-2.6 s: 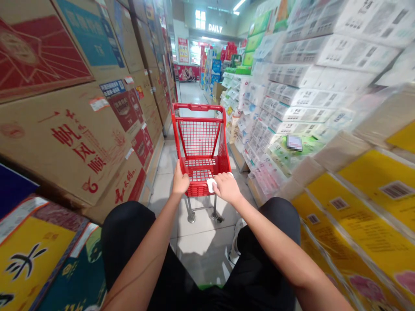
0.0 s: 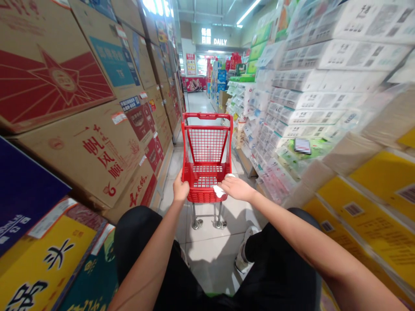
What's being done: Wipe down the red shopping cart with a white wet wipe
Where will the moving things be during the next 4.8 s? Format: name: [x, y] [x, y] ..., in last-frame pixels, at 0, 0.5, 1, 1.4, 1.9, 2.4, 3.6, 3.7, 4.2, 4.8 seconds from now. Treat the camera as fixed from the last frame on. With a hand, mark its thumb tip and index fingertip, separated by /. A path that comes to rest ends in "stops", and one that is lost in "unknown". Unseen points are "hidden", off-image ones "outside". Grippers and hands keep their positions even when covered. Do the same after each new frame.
white wet wipe: [219, 191] [207, 193] [203, 193] [211, 176] [186, 195] [184, 194] [220, 168] [214, 174] [212, 172] [192, 179]
left hand: [189, 181]/[186, 166] [191, 179]/[194, 169] [196, 185]/[192, 192] [183, 188]/[181, 194] [177, 184]/[178, 190] [179, 184]/[180, 190] [179, 182]/[178, 188] [179, 181]/[179, 188] [176, 183]/[177, 188] [187, 175]/[186, 181]
right hand: [223, 189]/[220, 188] [207, 197]/[211, 191] [203, 197]/[207, 187] [210, 179]/[214, 174] [189, 196]/[192, 190] [186, 200]/[190, 193] [220, 169]/[225, 167] [213, 172]/[217, 172] [213, 170]/[216, 173] [191, 177]/[197, 177]

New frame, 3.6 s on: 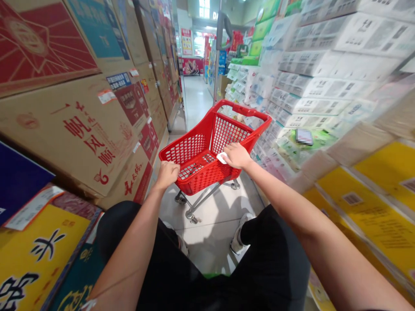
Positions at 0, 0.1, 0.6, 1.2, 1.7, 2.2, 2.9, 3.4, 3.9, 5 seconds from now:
white wet wipe: [222, 157] [215, 163] [213, 161] [193, 167] [224, 149] [209, 157] [197, 159] [201, 158] [228, 149] [225, 152]
left hand: [178, 170]/[178, 177] [178, 170]/[178, 177] [175, 171]/[176, 176] [187, 164]/[185, 170] [184, 160]/[179, 166] [177, 161]/[175, 167] [176, 161]/[175, 165] [179, 160]/[178, 164] [174, 162]/[173, 165] [172, 163]/[173, 168]
right hand: [222, 158]/[226, 156] [214, 161]/[218, 161] [214, 159]/[217, 162] [192, 165]/[197, 166] [224, 147]/[228, 146] [209, 155]/[214, 154] [198, 157]/[204, 157] [200, 156]/[205, 156] [228, 148]/[233, 146] [224, 151]/[227, 152]

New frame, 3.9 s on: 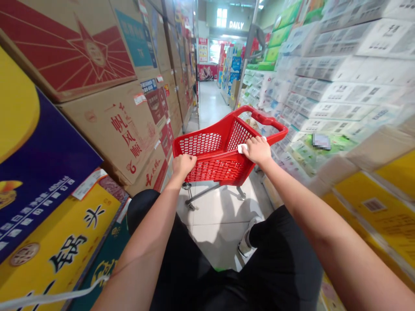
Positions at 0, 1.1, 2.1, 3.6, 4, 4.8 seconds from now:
white wet wipe: [243, 149] [241, 151] hidden [251, 150] [269, 137] [260, 145]
left hand: [193, 158]/[191, 161] [191, 158]/[191, 164] [189, 149]/[194, 149] [215, 153]/[209, 159] [207, 152]/[203, 158] [200, 153]/[197, 158]
right hand: [243, 147]/[248, 146] [239, 150]/[242, 151] [188, 165]/[191, 162] [252, 150]/[257, 148] [275, 139]/[276, 139] [267, 149]/[264, 145]

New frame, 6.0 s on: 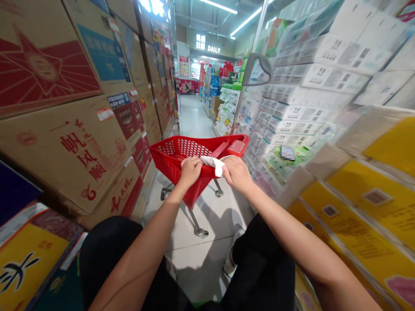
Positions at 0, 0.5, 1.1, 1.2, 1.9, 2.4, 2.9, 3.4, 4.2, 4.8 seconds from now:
red shopping cart: [196, 168] [199, 167] [202, 165] [204, 167] [203, 164] [192, 166] [192, 165] [198, 164] [201, 161] [201, 162]
white wet wipe: [215, 164] [217, 155] [231, 146] [218, 154] [239, 146] [220, 158] [206, 152] [218, 154] [177, 157] [185, 157]
left hand: [199, 162]/[202, 169] [192, 161]/[194, 167] [186, 159]/[191, 165] [191, 159]/[196, 162] [188, 163]/[188, 170] [178, 158]/[170, 165] [181, 155]/[175, 162] [186, 156]/[181, 160] [166, 157]/[174, 159] [171, 160]/[176, 162]
right hand: [222, 169]/[216, 165] [229, 163]/[221, 155] [241, 155]/[235, 147] [226, 165]/[221, 156] [246, 149]/[245, 151] [224, 160]/[226, 161] [208, 158]/[208, 149] [221, 155]/[218, 151] [177, 166]/[174, 155] [186, 167]/[183, 155]

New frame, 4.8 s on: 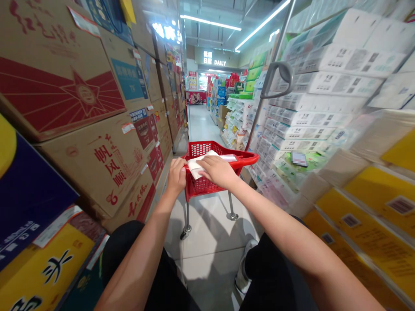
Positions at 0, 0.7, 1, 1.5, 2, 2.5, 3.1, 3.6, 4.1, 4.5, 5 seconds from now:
red shopping cart: [213, 169] [209, 170] [208, 170] [208, 171] [207, 173] [205, 177] [215, 178] [216, 180] [211, 180] stops
white wet wipe: [198, 165] [235, 158] [242, 158] [237, 163] [211, 170] [231, 165] [204, 179] [200, 179] [225, 182] [214, 179] [230, 182]
left hand: [185, 168]/[189, 169] [179, 165]/[184, 169] [177, 166]/[181, 169] [167, 162]/[171, 165] [203, 171]/[203, 159] [174, 174]/[181, 176] [173, 172]/[184, 173] [178, 170]/[179, 177] [164, 168]/[165, 175] [168, 166]/[170, 172] [160, 165]/[161, 171]
right hand: [199, 174]/[196, 163] [241, 166]/[237, 157] [246, 162]/[242, 159] [242, 165]/[241, 168] [221, 181]/[214, 175] [241, 167]/[238, 168] [203, 187]/[201, 173] [198, 186]/[196, 172] [223, 183]/[223, 180] [213, 180]/[213, 179] [229, 183]/[229, 181]

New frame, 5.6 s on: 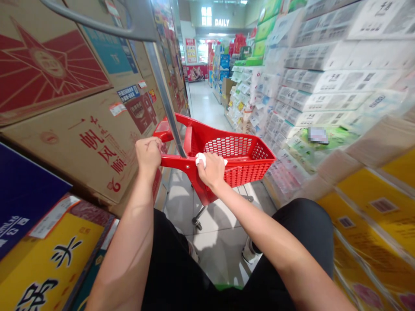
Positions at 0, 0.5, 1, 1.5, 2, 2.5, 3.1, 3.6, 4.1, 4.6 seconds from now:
red shopping cart: [214, 158] [210, 158] [213, 158] [209, 159] [207, 161] [205, 161] [199, 155] [194, 159] [200, 161] [206, 165]
white wet wipe: [201, 160] [253, 161] [197, 158] [261, 162] [202, 166] [257, 168] [228, 169] [214, 184] [232, 189] [235, 188]
left hand: [156, 146]/[159, 152] [151, 146]/[153, 151] [154, 147]/[157, 152] [148, 145]/[149, 152] [138, 145]/[141, 153] [139, 147]/[141, 152] [182, 157]/[183, 148] [196, 170]/[195, 176] [201, 167]/[201, 172] [188, 164]/[190, 167]
right hand: [199, 160]/[200, 161] [250, 162]/[252, 162] [194, 159]/[196, 160] [259, 162]/[260, 164] [200, 169]/[202, 166] [256, 168]/[256, 167] [227, 170]/[233, 171] [214, 189]/[216, 184] [231, 193]/[230, 189] [236, 190]/[238, 190]

